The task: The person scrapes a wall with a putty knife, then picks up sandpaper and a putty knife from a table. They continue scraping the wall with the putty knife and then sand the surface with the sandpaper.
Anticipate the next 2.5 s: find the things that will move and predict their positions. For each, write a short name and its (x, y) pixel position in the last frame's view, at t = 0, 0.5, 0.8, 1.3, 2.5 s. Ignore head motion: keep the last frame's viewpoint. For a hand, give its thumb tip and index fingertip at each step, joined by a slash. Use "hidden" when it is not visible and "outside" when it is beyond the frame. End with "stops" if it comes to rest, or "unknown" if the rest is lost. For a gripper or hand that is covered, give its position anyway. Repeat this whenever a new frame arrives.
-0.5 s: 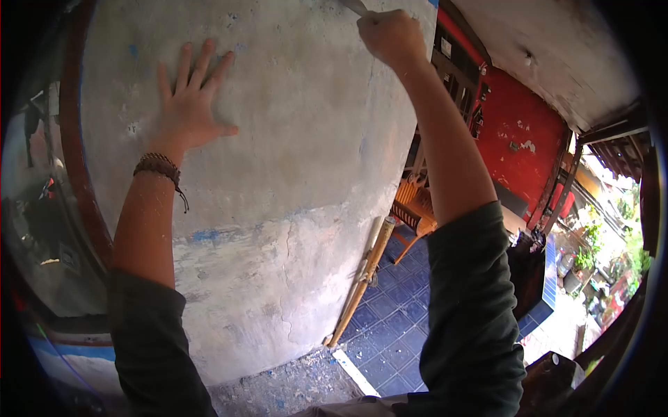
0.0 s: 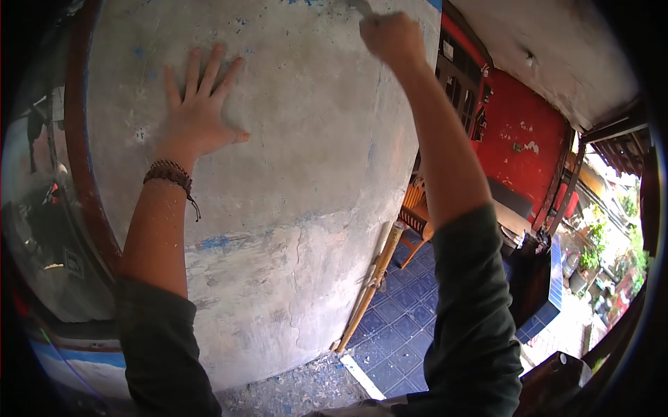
metal putty knife: (362, 7) (358, 0) (359, 14) (370, 6) (383, 16)
right hand: (366, 16)/(377, 21) (363, 13)/(376, 12) (370, 35)/(378, 33) (381, 20)/(391, 24) (393, 24)/(401, 26)

